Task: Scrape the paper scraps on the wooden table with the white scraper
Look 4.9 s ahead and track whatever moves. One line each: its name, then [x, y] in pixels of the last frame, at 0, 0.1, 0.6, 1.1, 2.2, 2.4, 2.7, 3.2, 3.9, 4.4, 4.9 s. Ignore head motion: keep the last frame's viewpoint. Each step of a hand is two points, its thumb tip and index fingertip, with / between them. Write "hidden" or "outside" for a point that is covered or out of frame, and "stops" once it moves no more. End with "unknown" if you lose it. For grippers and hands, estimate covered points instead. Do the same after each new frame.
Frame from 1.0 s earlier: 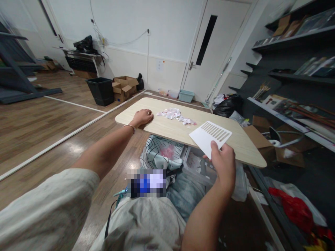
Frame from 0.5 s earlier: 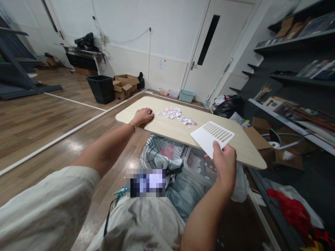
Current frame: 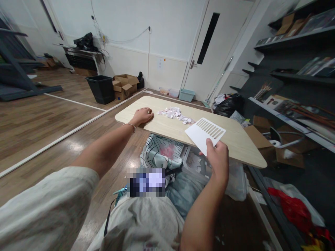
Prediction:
right hand: [205, 138]/[201, 141] [205, 138]/[201, 141] [204, 139]/[201, 142] [210, 138]/[205, 141] [206, 140]/[203, 144] [206, 140]/[204, 144] [207, 141]/[206, 146] [205, 140]/[204, 144] [207, 141]/[204, 144] [208, 140]/[205, 143] [203, 137]/[199, 139]

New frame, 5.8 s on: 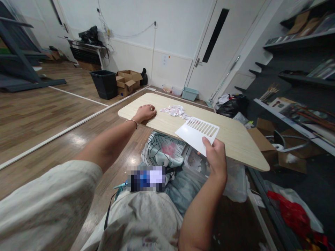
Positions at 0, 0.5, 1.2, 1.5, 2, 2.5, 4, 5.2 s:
white slotted scraper: [198, 134] [202, 133] [205, 133] [208, 134] [206, 134] [199, 133] [198, 135] [181, 129]
left hand: [157, 111]/[154, 112] [158, 111]/[154, 112] [158, 110]/[155, 111] [156, 110]/[153, 111] [155, 111]/[153, 112] [155, 111]/[154, 112] [157, 112]/[155, 112] [164, 116]/[162, 116]
right hand: [201, 136]/[198, 140] [205, 136]/[201, 139] [206, 135]/[201, 139] [209, 137]/[205, 140] [208, 136]/[204, 139] [201, 135]/[199, 138] [201, 137]/[201, 139] [184, 131]/[184, 134]

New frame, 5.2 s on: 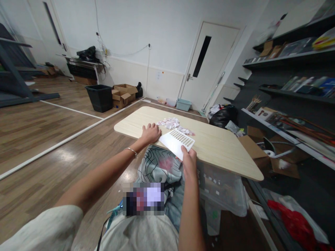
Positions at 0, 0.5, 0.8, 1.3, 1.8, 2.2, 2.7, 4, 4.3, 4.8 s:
white slotted scraper: [177, 142] [184, 142] [191, 145] [188, 142] [194, 149] [193, 147] stops
left hand: [159, 129]/[158, 129] [161, 132]/[161, 130] [161, 130]/[159, 130] [156, 129]/[156, 130] [151, 136]/[154, 134] [131, 191]/[130, 189] [135, 202]/[134, 196] [138, 201]/[134, 195] stops
right hand: [180, 144]/[180, 147] [188, 145]/[188, 146] [194, 147]/[193, 149] [190, 147]/[189, 153] [199, 151]/[200, 152] [197, 149]/[197, 149] [195, 148]/[195, 149] stops

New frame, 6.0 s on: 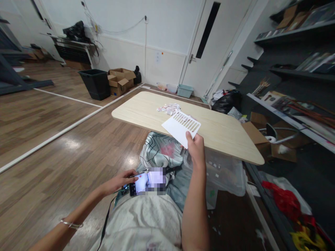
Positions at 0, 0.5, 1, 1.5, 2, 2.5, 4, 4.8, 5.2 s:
white slotted scraper: [181, 128] [194, 129] [200, 134] [200, 133] [200, 133] [204, 134] [213, 129] [208, 133] [205, 137]
left hand: [140, 177]/[138, 181] [142, 177]/[137, 180] [141, 173]/[134, 181] [142, 179]/[136, 180] [143, 180]/[135, 178] [144, 170]/[140, 175] [147, 112]/[146, 112] stops
right hand: [184, 130]/[184, 136] [196, 132]/[195, 138] [203, 135]/[203, 137] [204, 134]/[204, 137] [203, 133]/[201, 136] [208, 134]/[205, 139] [218, 133]/[221, 137] [211, 139]/[212, 143] [210, 144]/[210, 147]

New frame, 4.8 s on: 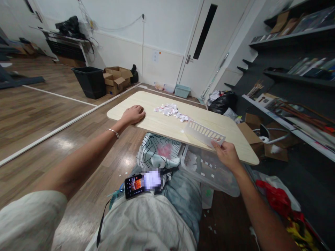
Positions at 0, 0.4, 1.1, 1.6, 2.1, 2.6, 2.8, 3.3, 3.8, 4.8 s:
white slotted scraper: [205, 135] [203, 138] [203, 140] [199, 142] [214, 133] [209, 125] [211, 126] [212, 122] [210, 123] [209, 124]
left hand: [144, 113]/[143, 112] [144, 112]/[143, 112] [144, 112]/[143, 111] [144, 112]/[143, 112] [144, 112]/[144, 112] [129, 155]/[129, 157] [136, 174]/[134, 178] [141, 184]/[137, 178] [141, 183]/[136, 177] unknown
right hand: [208, 141]/[209, 144] [207, 145]/[207, 148] [207, 148]/[206, 154] [204, 151]/[203, 157] [217, 141]/[213, 143] [215, 131]/[212, 132] [216, 133]/[213, 133] [216, 127]/[214, 129] [214, 128]/[213, 129] [213, 129]/[214, 131]

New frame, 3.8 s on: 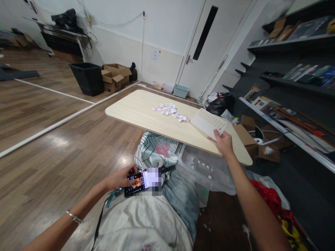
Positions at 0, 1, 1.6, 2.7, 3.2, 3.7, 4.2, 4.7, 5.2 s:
right hand: [212, 129]/[211, 130] [211, 130]/[211, 132] [212, 130]/[210, 131] [212, 129]/[210, 128] [208, 124]/[211, 122] [216, 124]/[219, 124] [214, 123]/[220, 125] [213, 124]/[218, 124] [211, 121]/[218, 124]

